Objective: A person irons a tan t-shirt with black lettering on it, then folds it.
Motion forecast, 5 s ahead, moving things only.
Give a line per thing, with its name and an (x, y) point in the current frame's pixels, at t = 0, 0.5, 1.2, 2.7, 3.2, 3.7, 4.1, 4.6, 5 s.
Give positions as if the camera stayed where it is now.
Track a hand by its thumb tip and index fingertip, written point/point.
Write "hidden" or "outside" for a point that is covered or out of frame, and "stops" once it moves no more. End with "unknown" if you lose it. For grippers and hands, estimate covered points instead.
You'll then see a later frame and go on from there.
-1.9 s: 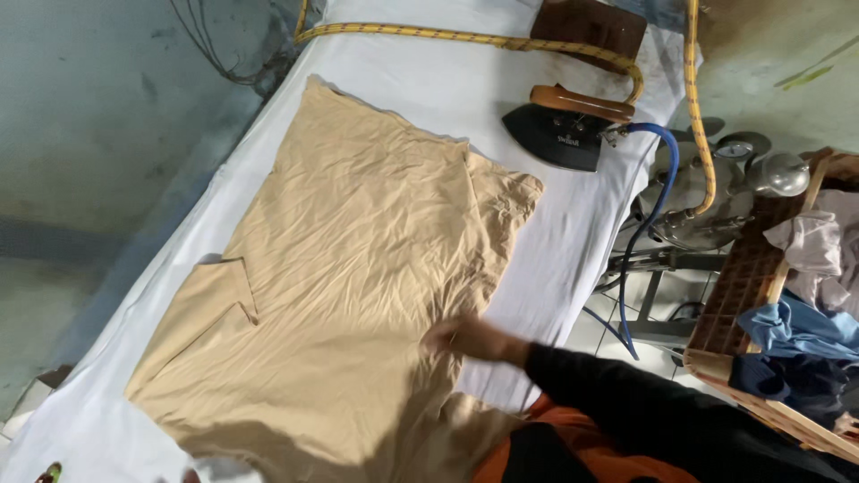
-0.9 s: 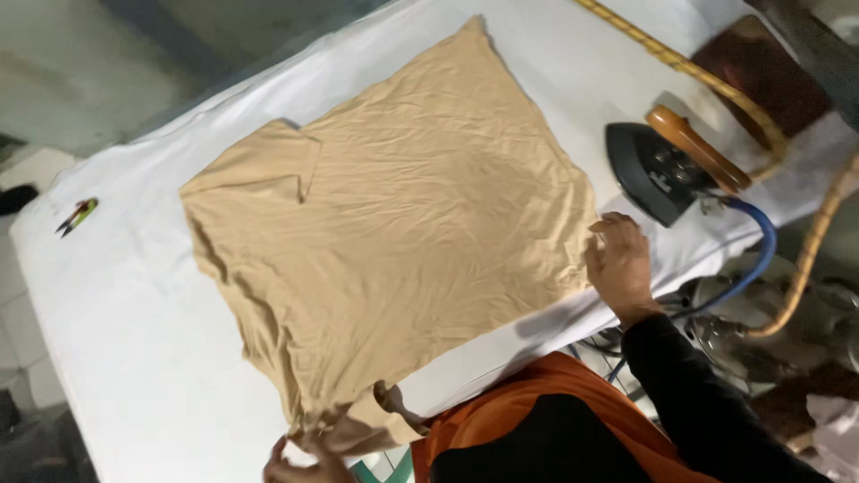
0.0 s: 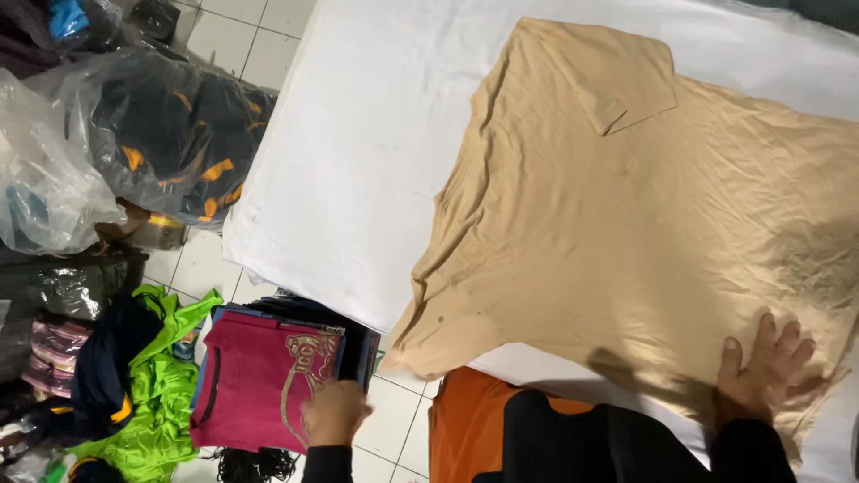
tan t-shirt: (631, 228) (637, 221) (653, 250) (630, 230) (642, 214) (633, 216) (647, 204) (654, 205) (660, 185)
left hand: (371, 415)/(358, 405) (424, 202)/(409, 203) (501, 105)/(476, 93) (604, 20)/(584, 20) (665, 20)/outside (664, 8)/(660, 0) (718, 116)/(724, 66) (708, 128)/(706, 74) outside
right hand: (733, 351)/(771, 324) (660, 275)/(675, 248) (693, 197)/(693, 185) outside outside outside outside outside (797, 381)/outside

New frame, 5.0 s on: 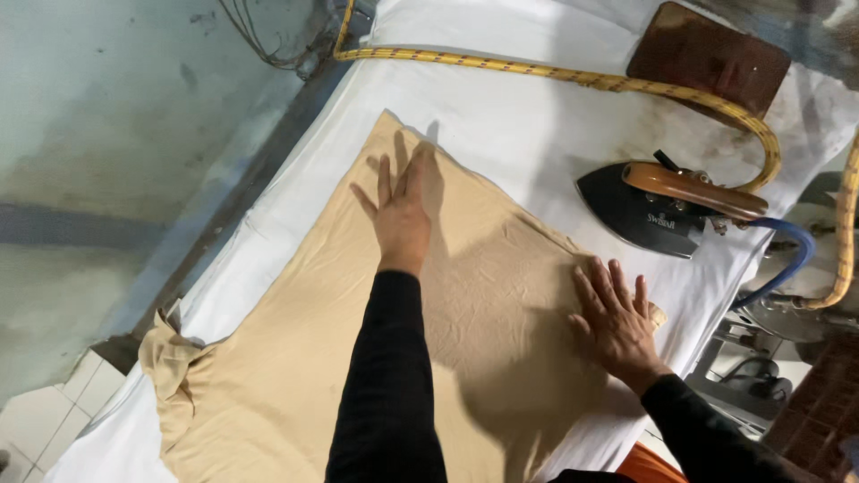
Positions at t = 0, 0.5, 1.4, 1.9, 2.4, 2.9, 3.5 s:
tan t-shirt: (356, 369) (391, 360) (392, 359) (373, 393) (376, 383) stops
black steam iron with wooden handle: (658, 205) (658, 205) (658, 205) (658, 205) (654, 206) (455, 234) (393, 176)
left hand: (410, 205)/(423, 161) (427, 153)/(429, 156) (634, 457)/(609, 396) (631, 456)/(611, 402) (625, 378)/(601, 321) (397, 320)/(354, 301) (343, 308)/(299, 281)
right hand: (569, 327)/(576, 279) (572, 323)/(584, 277) (662, 335)/(675, 332) (584, 336)/(584, 289) (676, 224)/(665, 173) (469, 240)/(462, 219) (392, 176)/(388, 160)

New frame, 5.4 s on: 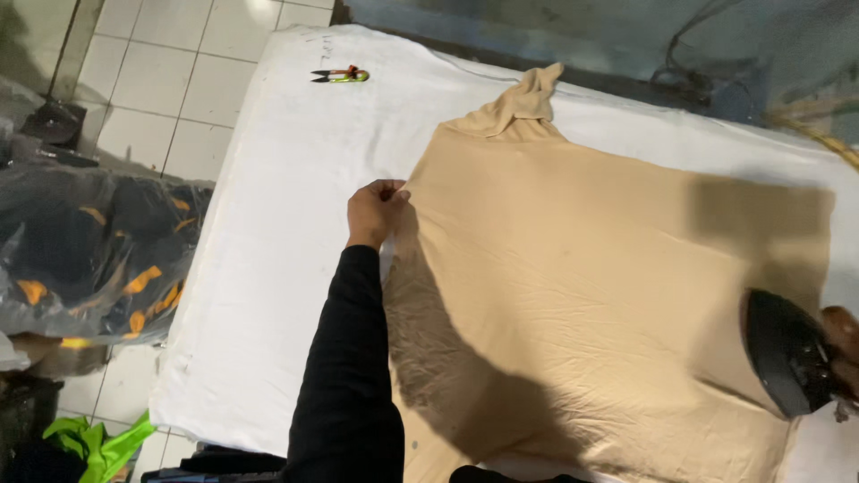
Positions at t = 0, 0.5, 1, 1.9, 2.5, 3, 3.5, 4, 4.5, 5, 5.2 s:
tan t-shirt: (584, 315) (575, 306) (572, 299) (573, 302) (581, 300) (558, 302) (563, 301) (555, 298) (536, 312) (558, 300) (575, 309)
black steam iron with wooden handle: hidden (470, 221) (519, 257) (565, 321) (484, 302) (812, 436) (512, 357) (383, 337) (421, 383) (527, 376) (723, 436)
left hand: (408, 203)/(403, 196) (376, 314)/(357, 317) (382, 307)/(366, 311) (373, 313)/(355, 308) (367, 316)/(343, 304) (350, 320)/(346, 316) (382, 403)/(358, 403) (351, 452)/(355, 456) (355, 457)/(357, 461) (365, 460)/(342, 468) (376, 447)/(368, 445)

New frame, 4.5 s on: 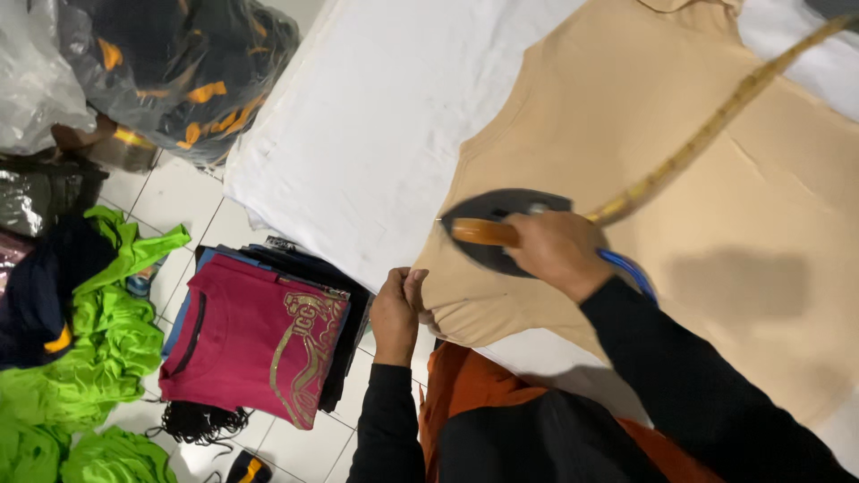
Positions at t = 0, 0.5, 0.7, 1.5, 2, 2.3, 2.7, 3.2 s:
tan t-shirt: (651, 201) (665, 214) (697, 217) (696, 237) (716, 244) (706, 243) (718, 242) (718, 242)
black steam iron with wooden handle: (507, 232) (623, 266) (785, 388) outside (663, 379) (589, 335) (593, 310) outside
left hand: (421, 278)/(415, 287) (416, 294)/(390, 295) (440, 279)/(437, 270) (609, 397)/(606, 371) (456, 313)/(408, 296) (403, 307)/(389, 314) (483, 254)/(468, 218) (564, 273)/(537, 226)
right hand: (513, 252)/(516, 234) (605, 293)/(618, 288) (777, 396)/(785, 402) outside (647, 392)/(662, 405) (573, 346)/(587, 358) (577, 322)/(583, 315) outside

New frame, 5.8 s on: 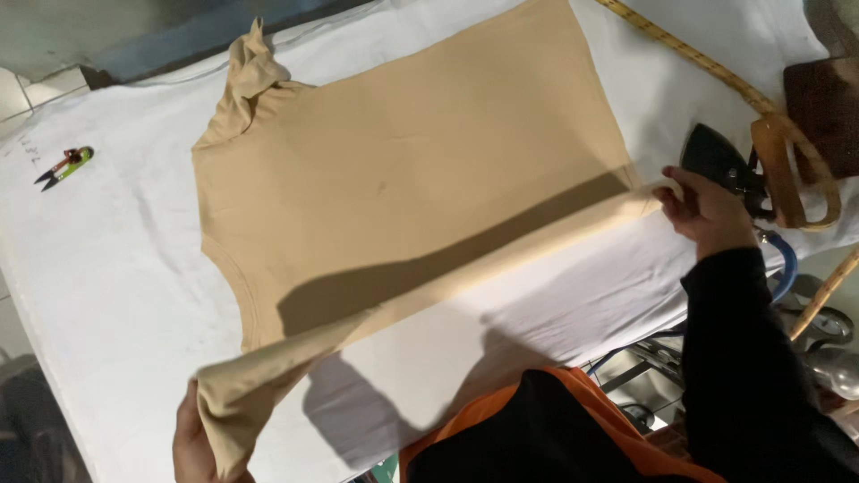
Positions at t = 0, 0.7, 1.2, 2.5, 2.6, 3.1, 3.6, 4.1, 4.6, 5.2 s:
tan t-shirt: (409, 195) (403, 185) (340, 217) (402, 181) (408, 171) (413, 179) (392, 188) (409, 179) (399, 185) (359, 191)
left hand: (198, 387)/(236, 371) (281, 328)/(282, 332) (269, 378)/(239, 373) (392, 278)/(356, 250) (418, 274)/(370, 242) (419, 281)/(372, 248) (315, 319)/(258, 306) (287, 303)/(250, 289) (208, 189)/(192, 187) (235, 280)/(263, 265)
right hand: (672, 180)/(674, 180) (476, 232)/(477, 180) (290, 261)/(273, 252) (585, 161)/(583, 149) (590, 157)/(591, 150) (591, 193)/(614, 157) (323, 260)/(307, 252) (284, 142)/(289, 135) (316, 163)/(320, 122) (306, 267)/(273, 271)

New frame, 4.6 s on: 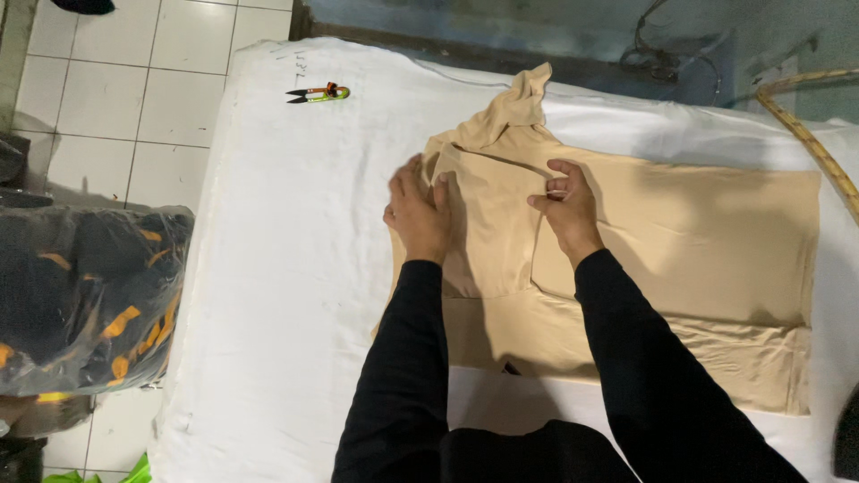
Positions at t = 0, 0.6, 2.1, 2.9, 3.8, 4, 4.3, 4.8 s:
tan t-shirt: (604, 268) (599, 265) (622, 266) (615, 258) (608, 297) (603, 297) (617, 300) (622, 302)
left hand: (447, 183)/(430, 172) (425, 275)/(445, 272) (454, 330)/(425, 295) (414, 202)/(417, 185) (406, 213)/(418, 206) (407, 209)/(418, 213) (411, 212)/(417, 216) (542, 266)/(555, 227)
right hand: (530, 204)/(553, 171) (513, 307)/(482, 293) (513, 310)/(512, 272) (766, 210)/(748, 189) (556, 206)/(572, 195) (569, 355)/(552, 312) (529, 283)/(529, 244) (724, 325)/(718, 310)

